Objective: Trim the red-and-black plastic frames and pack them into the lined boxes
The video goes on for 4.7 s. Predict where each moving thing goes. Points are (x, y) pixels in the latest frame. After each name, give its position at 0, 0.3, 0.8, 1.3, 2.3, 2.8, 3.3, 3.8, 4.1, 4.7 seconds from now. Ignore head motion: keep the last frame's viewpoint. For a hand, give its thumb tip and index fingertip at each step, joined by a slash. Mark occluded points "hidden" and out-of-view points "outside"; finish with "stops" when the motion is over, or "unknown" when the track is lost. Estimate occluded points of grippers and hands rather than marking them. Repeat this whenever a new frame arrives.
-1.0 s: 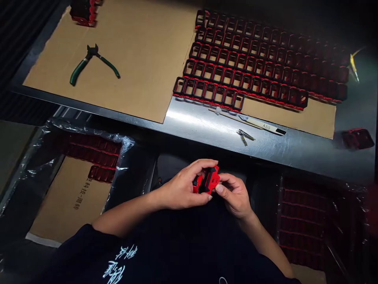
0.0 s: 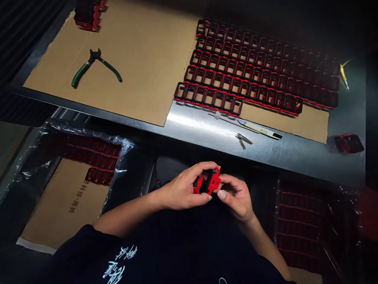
red-and-black plastic frame: (213, 181) (212, 181) (209, 179) (207, 179) hidden hidden (205, 173) (205, 182) stops
left hand: (209, 198)/(218, 167) (211, 195)/(216, 166) (205, 193)/(213, 166) (206, 194)/(210, 167) unknown
right hand: (219, 193)/(216, 181) (214, 191)/(210, 181) (214, 191)/(207, 182) (211, 189)/(205, 181) unknown

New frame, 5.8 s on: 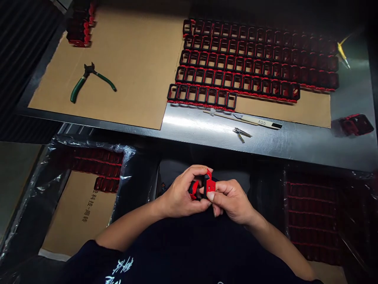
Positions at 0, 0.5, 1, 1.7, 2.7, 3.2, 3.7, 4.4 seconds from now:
right hand: (205, 192)/(198, 200) (205, 194)/(198, 200) (206, 195)/(199, 201) (206, 194)/(200, 202) (207, 193)/(202, 201) (207, 190)/(206, 203) (207, 190)/(207, 203) (218, 184)/(206, 195)

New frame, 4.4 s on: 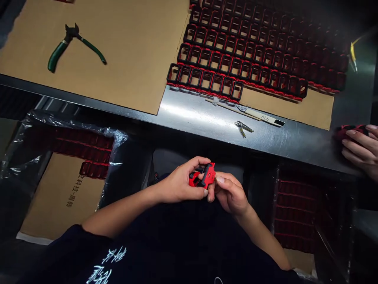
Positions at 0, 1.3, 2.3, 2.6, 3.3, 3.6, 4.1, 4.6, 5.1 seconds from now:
red-and-black plastic frame: (195, 178) (193, 182) (186, 175) (186, 176) (191, 181) stops
left hand: (205, 193)/(210, 165) (208, 195)/(207, 168) (207, 190)/(199, 161) (205, 188)/(198, 159) (206, 195)/(209, 162) (206, 193)/(210, 160) (203, 189)/(209, 159) (201, 188)/(210, 160) (202, 188)/(209, 156)
right hand: (216, 177)/(202, 188) (204, 191)/(202, 191) (214, 183)/(202, 176) (210, 184)/(201, 180) (206, 186)/(200, 187) (207, 185)/(201, 185) (214, 185)/(207, 178) (212, 188)/(207, 176) (206, 184)/(205, 180)

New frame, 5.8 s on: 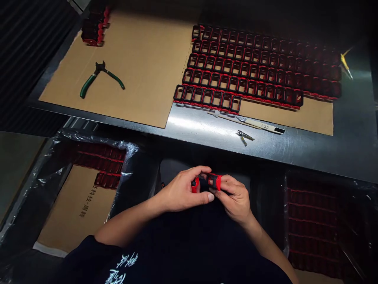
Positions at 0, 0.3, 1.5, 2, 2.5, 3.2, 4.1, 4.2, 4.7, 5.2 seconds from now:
left hand: (213, 197)/(212, 172) (220, 199)/(213, 167) (207, 190)/(215, 163) (207, 189)/(214, 163) (208, 188)/(213, 162) (207, 189)/(215, 159) (213, 193)/(210, 158) (211, 193)/(209, 157) (214, 197)/(203, 152) (214, 199)/(203, 148)
right hand: (211, 188)/(207, 186) (215, 186)/(208, 186) (222, 185)/(221, 172) (220, 184)/(219, 171) (220, 182)/(218, 170) (216, 187)/(214, 181) (224, 184)/(214, 177) (222, 185)/(214, 179) (217, 175)/(210, 177) (220, 172)/(210, 179)

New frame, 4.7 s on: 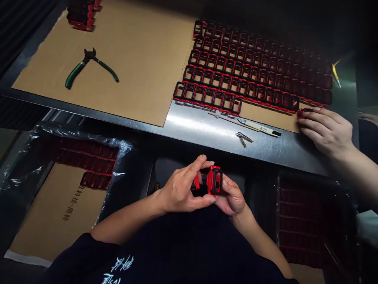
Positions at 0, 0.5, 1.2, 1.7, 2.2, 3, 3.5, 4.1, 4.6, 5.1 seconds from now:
red-and-black plastic frame: (214, 180) (214, 180) (214, 181) (209, 182) (210, 181) (211, 193) (212, 194) (212, 194) (212, 195) (191, 182)
red-and-black plastic frame: (199, 182) (198, 179) (196, 183) (196, 187) (195, 186) (195, 195) (195, 195) (196, 197) (196, 196) (182, 188)
small metal nail clipper: (243, 138) (243, 138) (243, 138) (243, 138) (250, 144) (226, 202) (226, 202) (225, 204) (220, 207) (245, 140)
left hand: (214, 199)/(206, 154) (215, 201)/(205, 149) (209, 197)/(213, 165) (208, 207)/(213, 168) (208, 198)/(212, 166) (211, 209)/(218, 173) (211, 210)/(220, 174) (211, 212)/(221, 174) (209, 209)/(219, 174) (198, 207)/(191, 165)
right hand: (217, 176)/(210, 178) (219, 173)/(210, 180) (215, 191)/(215, 189) (224, 183)/(217, 179) (244, 148)/(248, 145) (221, 208)/(217, 209) (220, 208)/(216, 209) (218, 209)/(215, 210) (218, 211)/(216, 213) (243, 150)/(247, 146)

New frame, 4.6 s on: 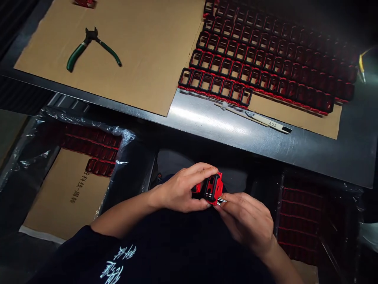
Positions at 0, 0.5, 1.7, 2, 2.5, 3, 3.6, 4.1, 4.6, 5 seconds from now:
red-and-black plastic frame: (214, 189) (194, 174) (201, 186) (200, 183) (204, 184) (205, 183) (207, 180) (208, 179) (214, 171) (201, 176)
red-and-black plastic frame: (198, 189) (183, 180) (189, 184) (188, 182) (193, 183) (195, 184) (197, 182) (197, 180) (197, 174) (191, 175)
small metal nail clipper: (222, 201) (253, 135) (245, 128) stops
left hand: (210, 203)/(223, 168) (199, 199)/(194, 158) (205, 196)/(201, 170) (207, 202)/(200, 165) (209, 209)/(205, 162) (211, 206)/(208, 163) (212, 201)/(209, 161) (211, 197)/(209, 159) (215, 188)/(210, 159) (195, 182)/(201, 169)
right hand: (220, 205)/(217, 207) (249, 144)/(254, 140) (202, 181)/(199, 181) (226, 166)/(218, 171) (214, 190)/(205, 187) (212, 190)/(205, 182) (214, 186)/(206, 176) (215, 184)/(205, 174) (214, 178)/(215, 166) (203, 181)/(199, 174)

